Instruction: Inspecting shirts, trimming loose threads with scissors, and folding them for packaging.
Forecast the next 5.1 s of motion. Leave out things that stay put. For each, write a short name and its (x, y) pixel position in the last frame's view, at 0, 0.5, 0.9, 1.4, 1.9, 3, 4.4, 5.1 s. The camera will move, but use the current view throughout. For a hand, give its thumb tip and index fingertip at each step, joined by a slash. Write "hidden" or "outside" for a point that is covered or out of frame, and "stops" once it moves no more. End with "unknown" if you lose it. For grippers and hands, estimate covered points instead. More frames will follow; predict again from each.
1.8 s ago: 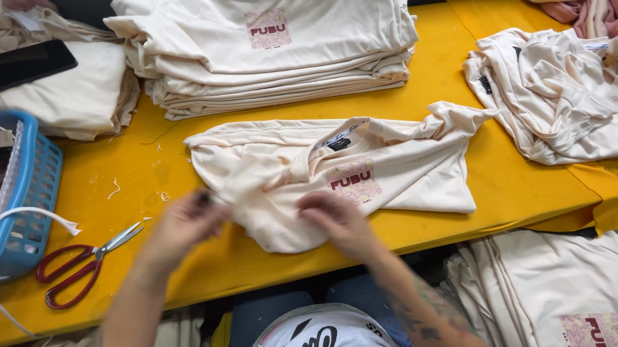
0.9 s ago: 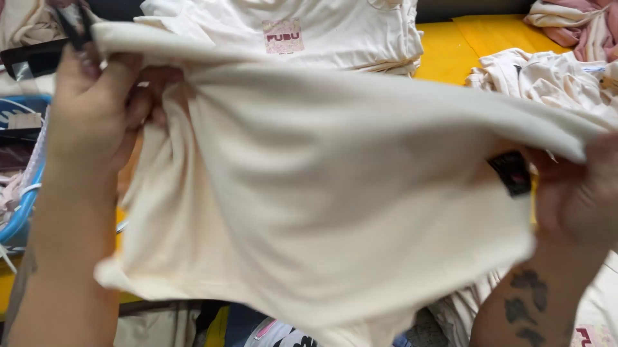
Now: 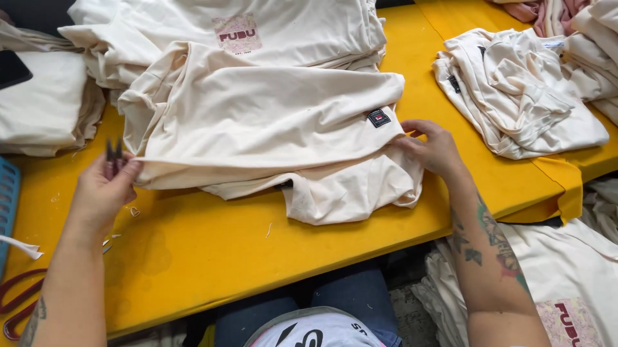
cream FUBU T-shirt: (275, 135) (274, 132) (279, 131) (278, 133) (287, 128) (288, 157) (293, 159) (293, 153)
pink thread snips: (114, 160) (87, 144) (104, 144) (153, 146) (127, 156) (135, 218) hidden (128, 184)
left hand: (138, 161)/(133, 162) (99, 128)/(96, 127) (120, 131)/(117, 124) (176, 147)/(170, 144) (154, 149)/(143, 147) (165, 229)/(161, 211) (142, 240)/(146, 219) (143, 190)/(144, 187)
right hand: (397, 142)/(399, 130) (401, 98)/(400, 115) (421, 87)/(417, 83) (427, 89)/(423, 88) (428, 80)/(407, 85) (451, 189)/(451, 180) (468, 171)/(476, 174) (432, 138)/(433, 146)

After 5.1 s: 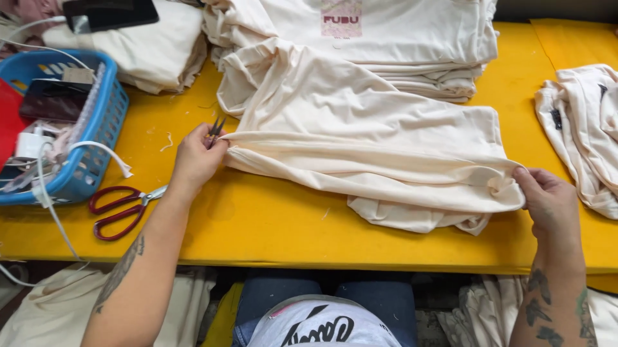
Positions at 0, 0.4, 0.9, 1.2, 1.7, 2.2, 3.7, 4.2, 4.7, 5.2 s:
cream FUBU T-shirt: (367, 145) (365, 144) (348, 134) (354, 136) (359, 137) (367, 217) hidden outside outside outside
pink thread snips: (213, 133) (211, 137) (196, 125) (201, 123) (204, 124) hidden hidden hidden (7, 262) outside
white charging cable: (56, 220) (56, 220) (56, 220) (56, 220) (56, 220) (56, 220) (56, 220) (56, 220) (56, 220) (18, 210)
left hand: (224, 142)/(224, 140) (235, 159)/(231, 136) (206, 140)/(203, 128) (211, 139)/(209, 131) (214, 139)/(212, 130) (133, 216)/(161, 191) unknown
right hand: (517, 168)/(515, 177) (531, 178)/(518, 173) (525, 170)/(525, 157) (538, 169)/(541, 160) (543, 171)/(542, 162) outside unknown

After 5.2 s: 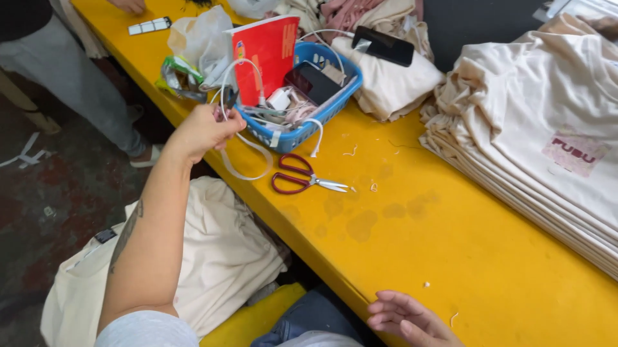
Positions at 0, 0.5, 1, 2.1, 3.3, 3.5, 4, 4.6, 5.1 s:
pink thread snips: (220, 110) (225, 135) (256, 74) (344, 134) stops
white charging cable: (237, 135) (248, 139) (286, 85) (272, 75) stops
green and yellow snack bag: (183, 79) (183, 79) (183, 79) (183, 79) (375, 212) (380, 214) (359, 193) (360, 188) (357, 185)
left hand: (244, 123)/(240, 126) (243, 139)/(240, 140) (255, 59)/(266, 64) (203, 101)/(202, 105) (363, 215)/(379, 202) (367, 208)/(381, 196) (378, 193)/(374, 202) (382, 181)/(373, 189) (373, 180)/(362, 187)
right hand: (404, 325)/(382, 296) (412, 324)/(392, 300) (405, 321)/(388, 299) (416, 311)/(395, 296) (378, 206)/(397, 177) (388, 201)/(400, 181) (381, 211)/(388, 182) (377, 208)/(389, 183) (375, 206)/(388, 183)

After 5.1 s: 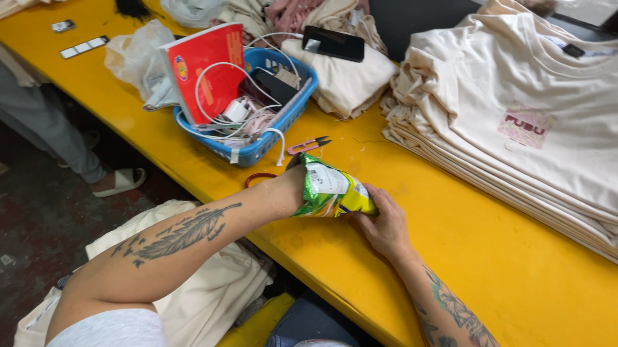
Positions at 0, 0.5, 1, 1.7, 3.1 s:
green and yellow snack bag: (333, 190) (331, 186) (320, 184) (261, 58) (191, 99)
yellow snack chip: hidden hidden hidden (198, 124) (241, 179)
red-handled scissors: (265, 183) (265, 183) (265, 183) (265, 183) (316, 189)
left hand: (346, 187)/(335, 196) (321, 185)/(304, 195) (285, 172)/(274, 182) (193, 135)/(190, 121) (232, 185)/(236, 178)
right hand: (353, 210)/(363, 185) (345, 213)/(356, 188) (343, 213)/(352, 191) (271, 118)/(289, 107) (323, 206)/(328, 184)

